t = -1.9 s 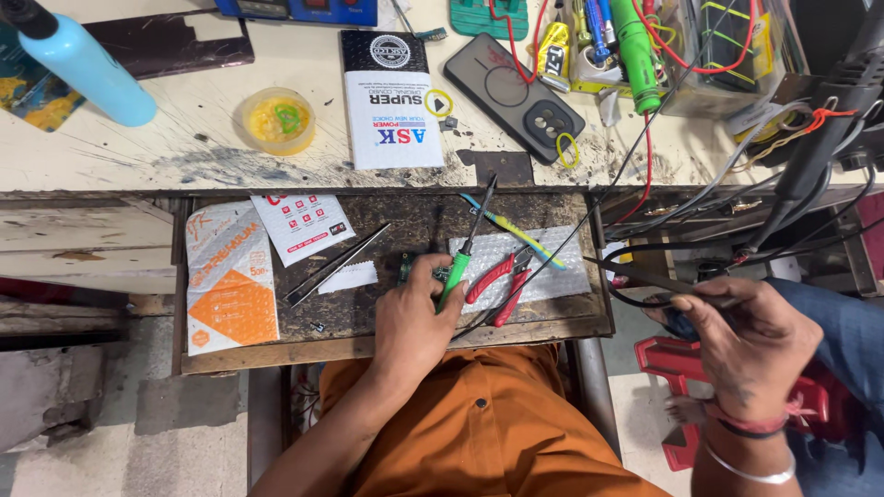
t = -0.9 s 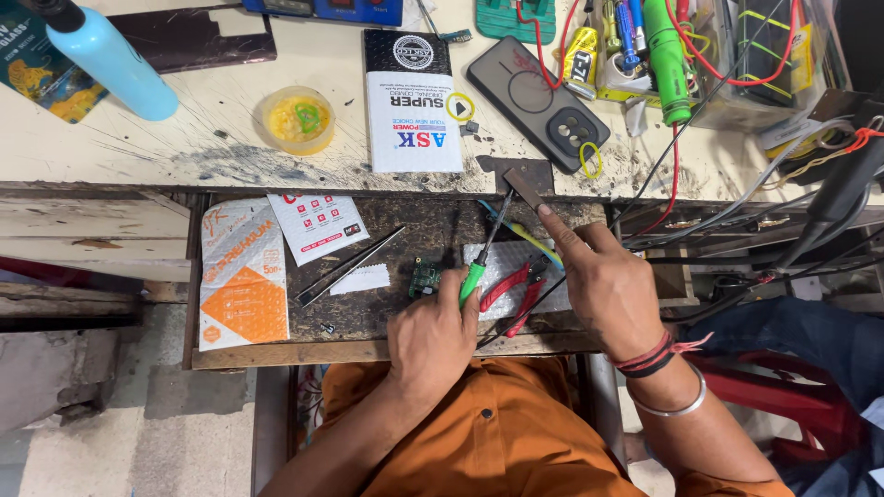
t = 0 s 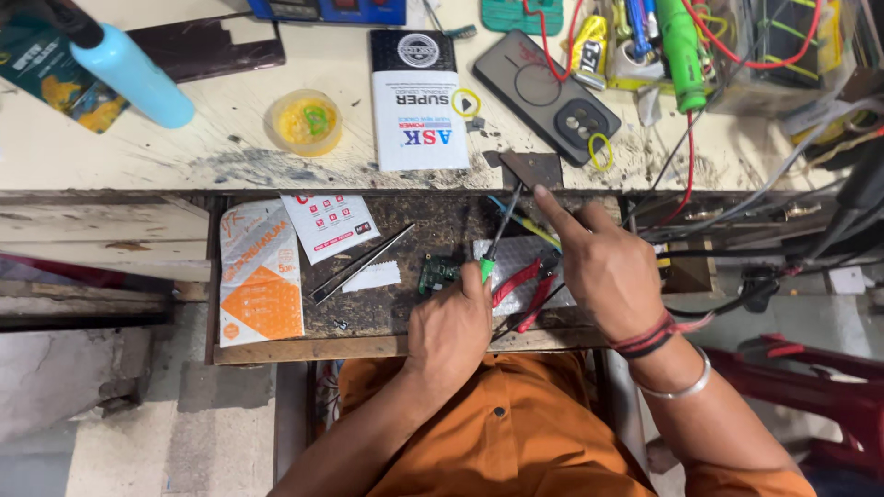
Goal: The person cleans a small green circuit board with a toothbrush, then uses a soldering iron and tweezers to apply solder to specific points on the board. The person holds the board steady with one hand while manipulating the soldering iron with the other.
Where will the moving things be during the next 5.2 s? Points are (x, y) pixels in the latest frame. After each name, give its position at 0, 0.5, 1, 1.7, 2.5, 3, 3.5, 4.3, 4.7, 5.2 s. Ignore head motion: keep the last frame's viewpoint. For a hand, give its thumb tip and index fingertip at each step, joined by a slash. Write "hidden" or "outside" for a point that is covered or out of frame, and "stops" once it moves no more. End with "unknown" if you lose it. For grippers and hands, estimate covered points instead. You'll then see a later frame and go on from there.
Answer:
flat metal file: (540, 192) (536, 191) (529, 186) (562, 206) (536, 189) (529, 182) (528, 182) (548, 201) (559, 214) (557, 212)
right hand: (581, 244)/(546, 193) (572, 238)/(537, 189) (561, 230)/(531, 181) (577, 248)/(562, 203) (568, 234)/(538, 187) (564, 229)/(536, 182) (563, 230)/(532, 182) (576, 245)/(548, 198) (583, 255)/(557, 210) (580, 251)/(554, 207)

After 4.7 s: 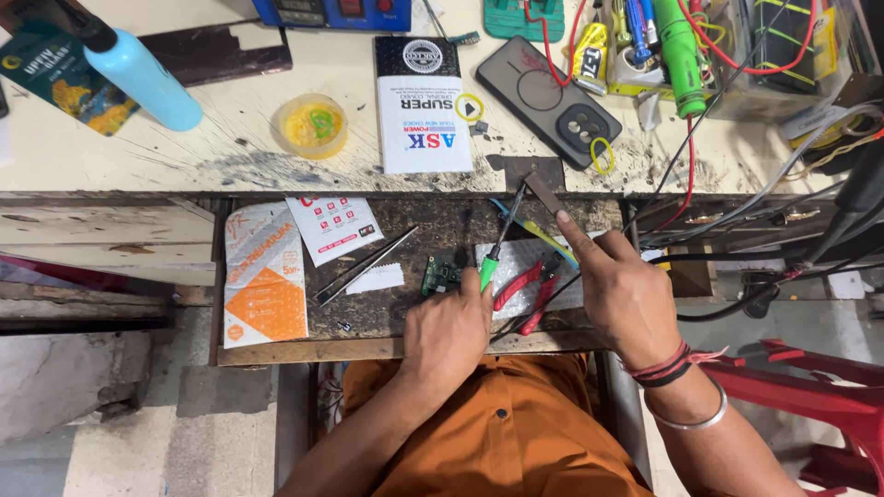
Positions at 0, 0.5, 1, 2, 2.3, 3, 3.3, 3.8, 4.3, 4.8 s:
flat metal file: (562, 217) (560, 214) (562, 218) (550, 202) (558, 209) (576, 191) (558, 197) (554, 205) (555, 211) (558, 213)
right hand: (586, 258)/(560, 213) (583, 254)/(557, 210) (584, 259)/(560, 214) (579, 245)/(551, 197) (581, 251)/(556, 204) (587, 240)/(574, 196) (573, 240)/(554, 196) (586, 247)/(554, 202) stops

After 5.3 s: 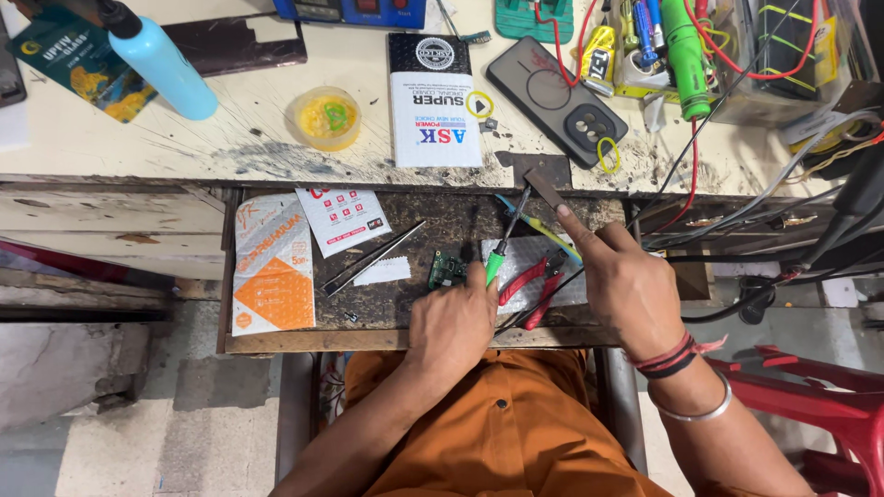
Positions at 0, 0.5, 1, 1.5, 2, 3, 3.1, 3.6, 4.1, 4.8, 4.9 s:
green soldering iron: (496, 257) (494, 257) (495, 258) (496, 258) (495, 258) (486, 267) stops
flat metal file: (562, 211) (565, 215) (562, 207) (561, 210) (562, 206) (661, 299) (647, 287) (725, 297) (670, 316) hidden hidden
right hand: (588, 248)/(560, 207) (589, 253)/(565, 210) (589, 246)/(561, 203) (589, 250)/(558, 204) (593, 248)/(562, 201) (676, 337)/(671, 296) (663, 324)/(658, 286) (752, 312)/(775, 301) (666, 265)/(666, 256) (623, 309)/(627, 277) (612, 303)/(623, 265)

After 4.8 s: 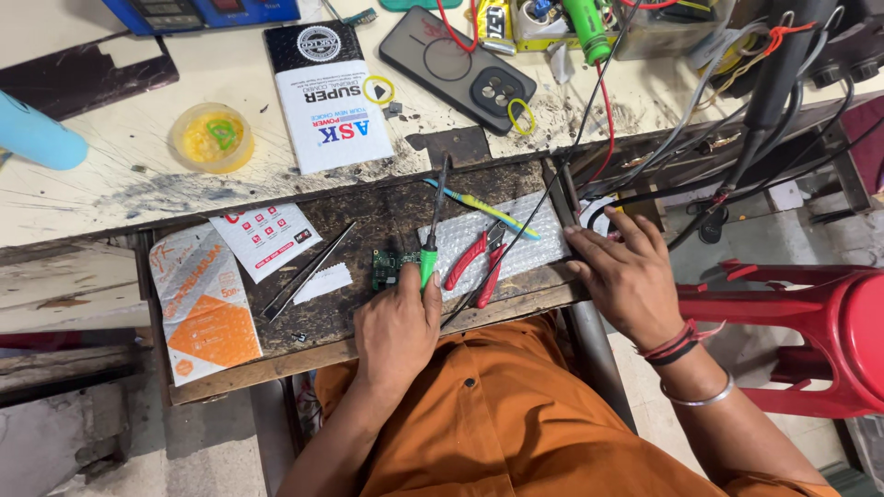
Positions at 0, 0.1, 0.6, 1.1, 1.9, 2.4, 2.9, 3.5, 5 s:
green soldering iron: (428, 254) (427, 255) (453, 264) (492, 258) (545, 247) (537, 245) (532, 246) (517, 247) (506, 253)
metal tweezers: (309, 271) (309, 271) (309, 271) (309, 271) (314, 261) (253, 254) (255, 282) (79, 209) (101, 143)
left hand: (433, 276)/(418, 284) (433, 276)/(416, 285) (469, 293)/(473, 292) (512, 282)/(523, 262) (322, 263)/(320, 246) (279, 265)/(258, 253) (274, 279)/(263, 275) (135, 189)/(112, 180) (142, 133)/(121, 126)
right hand: (572, 262)/(569, 230) (560, 259)/(564, 219) (503, 378)/(492, 358) (534, 315)/(513, 244) (583, 269)/(582, 251) (576, 267)/(571, 253) (565, 267)/(562, 255) (546, 277)/(541, 254) (528, 278)/(526, 260)

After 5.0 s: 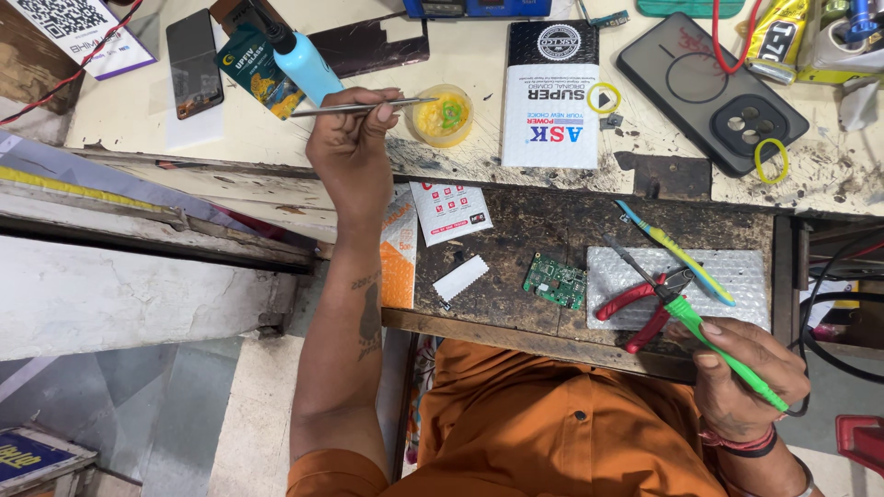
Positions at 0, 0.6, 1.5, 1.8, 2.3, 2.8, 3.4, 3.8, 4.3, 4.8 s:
green soldering iron: (682, 309) (703, 320) (660, 351) (650, 348) (643, 346) (642, 342) (643, 344) (643, 344) (644, 345) (668, 373)
metal tweezers: (362, 106) (460, 260) (504, 274) (505, 274) (506, 275) (504, 276) (505, 278) (505, 278) (505, 279) (496, 274)
left hand: (390, 102)/(378, 94) (485, 264)/(480, 261) (525, 282)/(528, 279) (525, 282)/(528, 279) (527, 283)/(528, 281) (525, 284)/(528, 281) (528, 284)/(526, 284) (528, 285)/(526, 284) (528, 286)/(526, 285) (523, 281)/(525, 276)
right hand: (702, 348)/(705, 326) (722, 357)/(728, 341) (689, 367)/(687, 354) (676, 364)/(672, 353) (664, 358)/(660, 348) (661, 354)/(660, 347) (664, 356)/(663, 349) (665, 355)/(663, 350) (664, 356)/(663, 351) (698, 379)/(691, 375)

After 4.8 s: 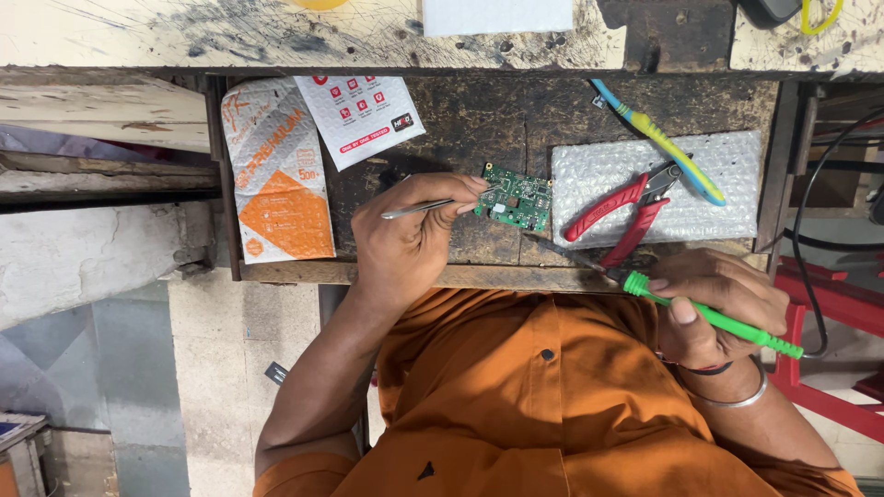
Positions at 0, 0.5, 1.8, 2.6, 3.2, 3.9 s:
green soldering iron: (642, 286) (650, 258) (675, 252) (673, 252) (601, 218) (591, 215)
metal tweezers: (431, 206) (424, 200) (549, 433) (387, 247) (415, 173) (422, 173)
small green circuit board: (515, 197) (510, 165) (500, 152) stops
left hand: (469, 199)/(470, 191) (462, 189)/(461, 183) outside/(510, 482) (442, 216)/(456, 226) (449, 164)/(441, 163) (457, 162)/(446, 163)
right hand: (680, 294)/(666, 283) (688, 270)/(674, 258) (718, 276)/(714, 256) (713, 276)/(705, 261) (630, 231)/(624, 218) (616, 230)/(610, 218)

